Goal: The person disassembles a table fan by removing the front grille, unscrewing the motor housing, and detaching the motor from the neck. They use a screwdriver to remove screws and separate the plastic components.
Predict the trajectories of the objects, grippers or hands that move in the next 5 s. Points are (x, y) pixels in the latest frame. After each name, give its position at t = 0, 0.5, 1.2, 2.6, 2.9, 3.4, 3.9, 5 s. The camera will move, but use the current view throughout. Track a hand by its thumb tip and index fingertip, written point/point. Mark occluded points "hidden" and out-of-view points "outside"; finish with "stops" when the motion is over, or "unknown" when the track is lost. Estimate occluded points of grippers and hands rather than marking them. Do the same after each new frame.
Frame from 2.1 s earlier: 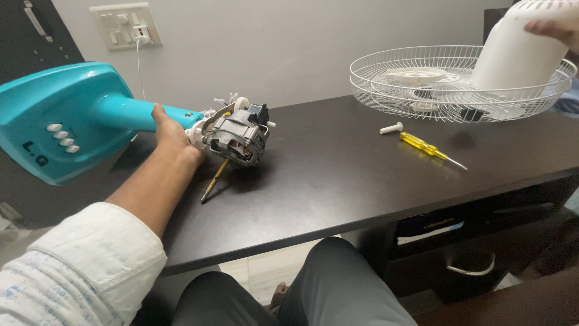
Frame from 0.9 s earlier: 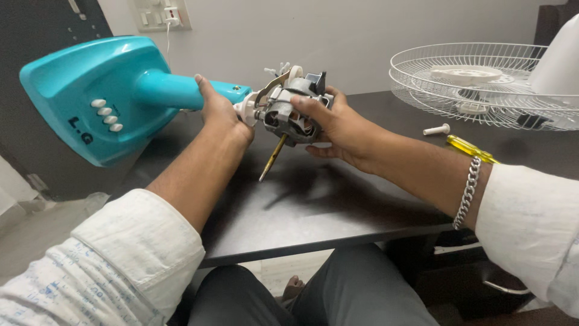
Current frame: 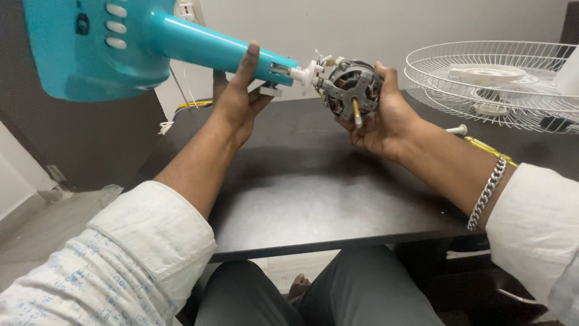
turquoise fan stand with motor: (204, 48) (201, 56) (211, 73) (230, 79) (225, 105) (224, 112) (227, 104) (211, 120)
white wing screw: (270, 91) (269, 96) (274, 107) (283, 68) (285, 87) (288, 101) (298, 95) (284, 104)
left hand: (253, 49)/(226, 54) (262, 57)/(227, 60) (260, 73)/(266, 75) (240, 64)/(254, 92) (244, 91)/(252, 114) (243, 107)/(249, 137) (304, 88)/(295, 61) (293, 99)/(284, 85)
right hand: (380, 63)/(335, 95) (356, 63)/(342, 89) (341, 104)/(370, 74) (387, 70)/(383, 60) (382, 89)/(365, 115) (377, 100)/(369, 118) (319, 101)/(322, 88) (295, 162)/(307, 116)

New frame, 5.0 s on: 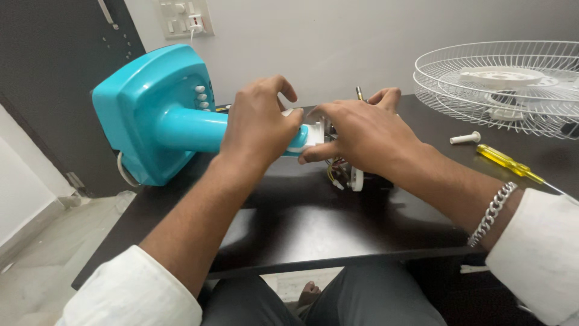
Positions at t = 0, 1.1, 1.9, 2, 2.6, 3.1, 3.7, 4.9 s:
turquoise fan stand with motor: (217, 132) (227, 137) (233, 137) (233, 137) (232, 137) (227, 132) (226, 132) (232, 134)
left hand: (299, 107)/(290, 93) (276, 125)/(304, 98) (298, 125)/(306, 104) (304, 125)/(303, 95) (293, 157)/(258, 124) (293, 151)/(259, 122) (292, 153)/(257, 127) (293, 156)/(259, 122)
right hand: (303, 171)/(315, 123) (303, 142)/(324, 124) (312, 115)/(323, 111) (306, 109)/(314, 101) (286, 122)/(283, 105) (273, 115)/(293, 105) (294, 113)/(276, 113) (289, 123)/(291, 117)

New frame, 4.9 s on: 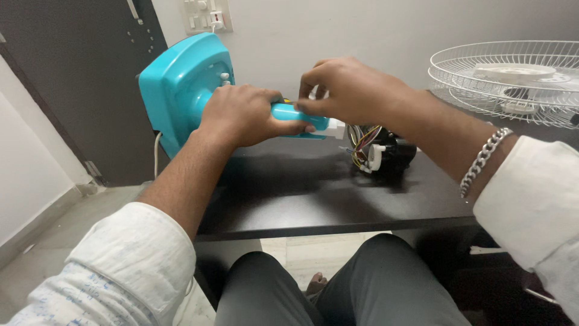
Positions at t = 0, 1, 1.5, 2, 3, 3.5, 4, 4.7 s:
white wing screw: (314, 96) (310, 100) (308, 102) (310, 100) (304, 103) (309, 97) (307, 102) (311, 95)
right hand: (308, 106)/(309, 101) (312, 101)/(305, 91) (293, 101)/(309, 94) (320, 96)/(300, 84) (304, 102)/(300, 87) (314, 108)/(298, 92) (303, 97)/(316, 85) (300, 98)/(322, 91)

